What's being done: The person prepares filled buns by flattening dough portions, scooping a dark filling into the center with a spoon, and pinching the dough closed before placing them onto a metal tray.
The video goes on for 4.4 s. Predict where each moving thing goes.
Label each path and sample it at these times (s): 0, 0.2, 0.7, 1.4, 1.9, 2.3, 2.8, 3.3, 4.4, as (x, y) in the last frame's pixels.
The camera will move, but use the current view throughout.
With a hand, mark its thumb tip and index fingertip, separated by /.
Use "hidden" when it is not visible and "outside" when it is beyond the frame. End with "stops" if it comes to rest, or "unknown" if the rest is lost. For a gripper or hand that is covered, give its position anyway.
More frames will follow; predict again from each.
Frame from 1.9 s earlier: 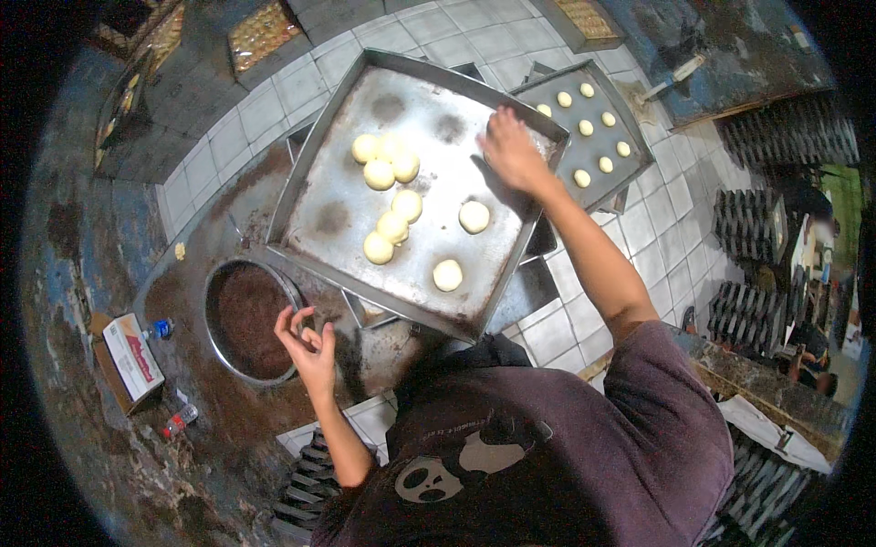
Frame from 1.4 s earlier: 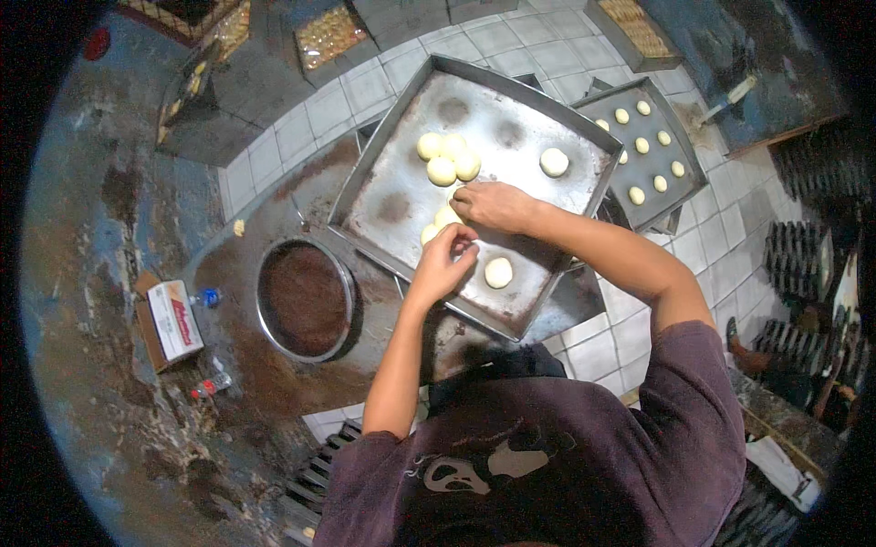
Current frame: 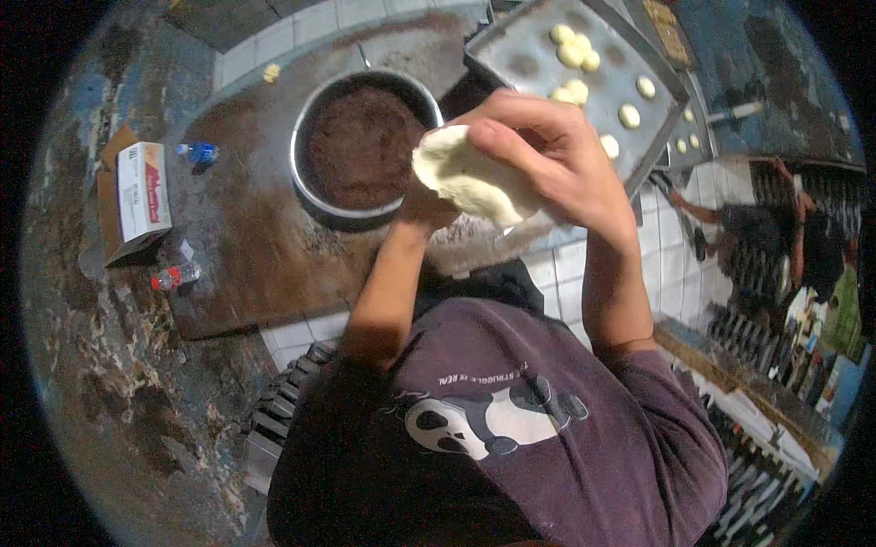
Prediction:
pale dough portion: (472, 175) (501, 207) (350, 253) (312, 263) (300, 304) (302, 238) (329, 172) (357, 165) (420, 157)
metal spoon: hidden hidden (526, 210) (427, 149) (368, 133) (362, 155) (340, 169) (365, 170) hidden
left hand: (480, 166)/(484, 138) (504, 239)/(498, 183) (364, 263)/(351, 244) (342, 260)/(319, 252) (315, 297)/(303, 290) (319, 239)/(302, 229) (344, 180)/(326, 163) (370, 184)/(357, 161) (431, 193)/(432, 164)
right hand: (491, 113)/(478, 127) (529, 130)/(502, 150) (521, 226)/(536, 221) (433, 156)/(433, 142) (387, 133)/(378, 124) (371, 154)/(368, 158) (409, 190)/(356, 169) (426, 190)/(388, 168) (439, 221)/(431, 127)

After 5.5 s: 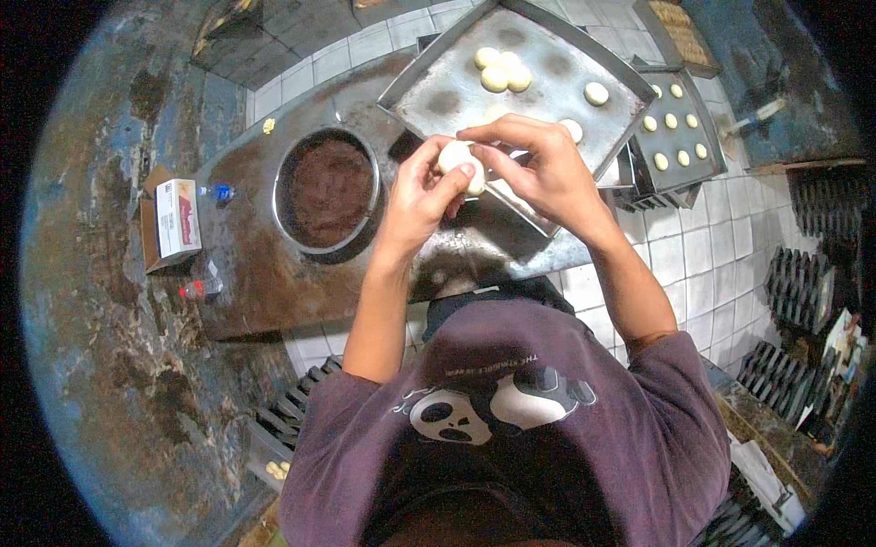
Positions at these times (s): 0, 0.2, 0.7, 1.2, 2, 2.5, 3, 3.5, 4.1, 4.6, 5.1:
pale dough portion: (461, 165) (486, 153) (488, 103) (551, 120) (565, 60) stops
pale dough portion: (495, 115) (495, 115) (495, 115) (495, 115) (495, 115) (495, 115) (485, 125) (479, 115) (294, 208) (360, 245) (296, 283)
metal spoon: hidden hidden hidden hidden hidden hidden hidden hidden (326, 278) (336, 218) (341, 190)
left hand: (465, 165)/(467, 153) (481, 149)/(491, 141) (510, 96)/(476, 77) (596, 134)/(580, 102) (529, 96)/(501, 44) (490, 155)/(475, 129) (497, 161)/(486, 128) (449, 91)/(478, 106) (272, 183)/(294, 181) (373, 269)/(347, 223) (304, 286)/(303, 276)
right hand: (478, 158)/(470, 132) (494, 175)/(488, 116) (502, 125)/(489, 101) (548, 128)/(532, 110) (569, 65)/(568, 50) (544, 63)/(550, 46) (508, 128)/(502, 122) (480, 133)/(479, 117) (287, 156)/(299, 177) (445, 226)/(474, 235) (362, 196)/(351, 181)

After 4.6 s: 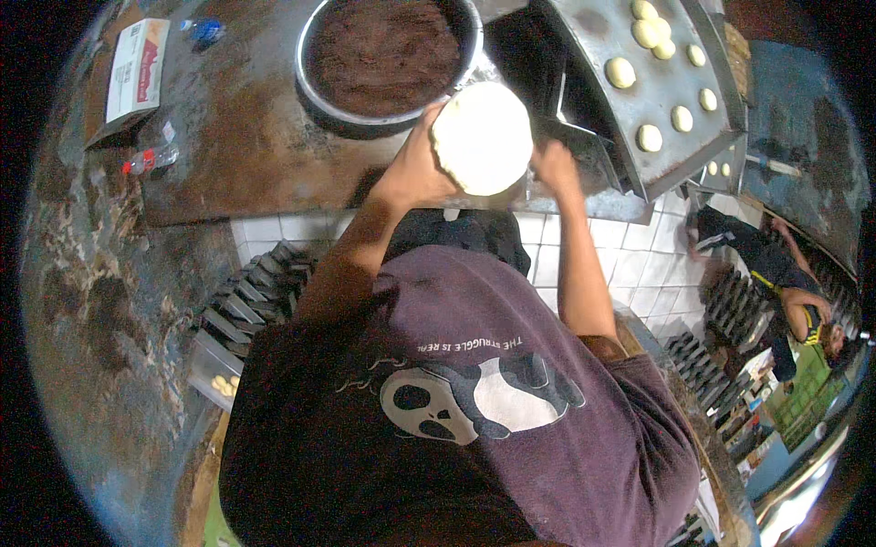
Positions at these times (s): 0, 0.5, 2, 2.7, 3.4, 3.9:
pale dough portion: (483, 138) (309, 159) (329, 121) (337, 154) (339, 150) (441, 104)
metal spoon: (448, 89) (410, 52) (504, 162) (485, 179) stops
left hand: (484, 174)/(465, 102) (327, 167)/(320, 153) (373, 121)/(361, 102) (386, 151)/(393, 110) (389, 122)/(395, 95) (470, 71)/(437, 33)
right hand: (524, 138)/(543, 157) (435, 68)/(428, 46) (497, 164)/(501, 153) (383, 141)/(382, 101) (380, 155)/(353, 51) (498, 85)/(462, 63)

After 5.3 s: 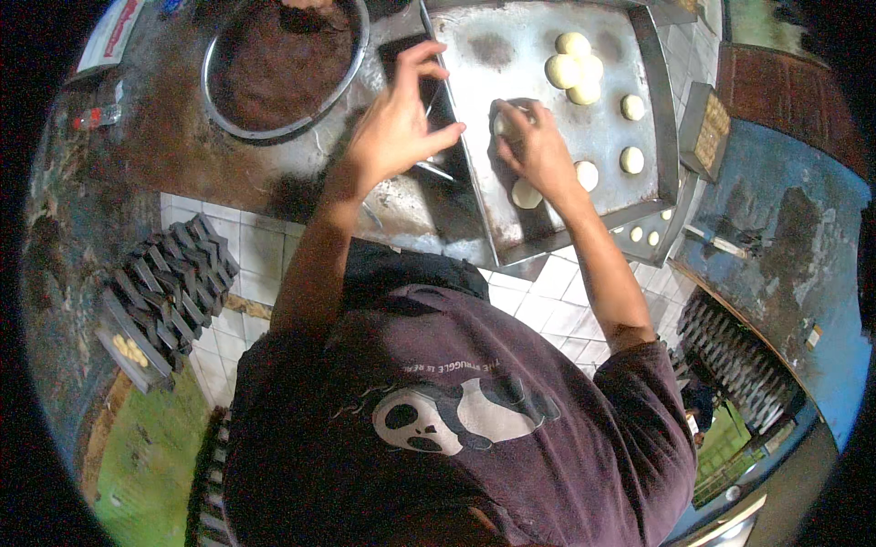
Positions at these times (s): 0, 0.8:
left hand: (461, 131)/(434, 50) (499, 168)/(501, 114)
right hand: (504, 141)/(504, 102) (575, 97)/(583, 79)

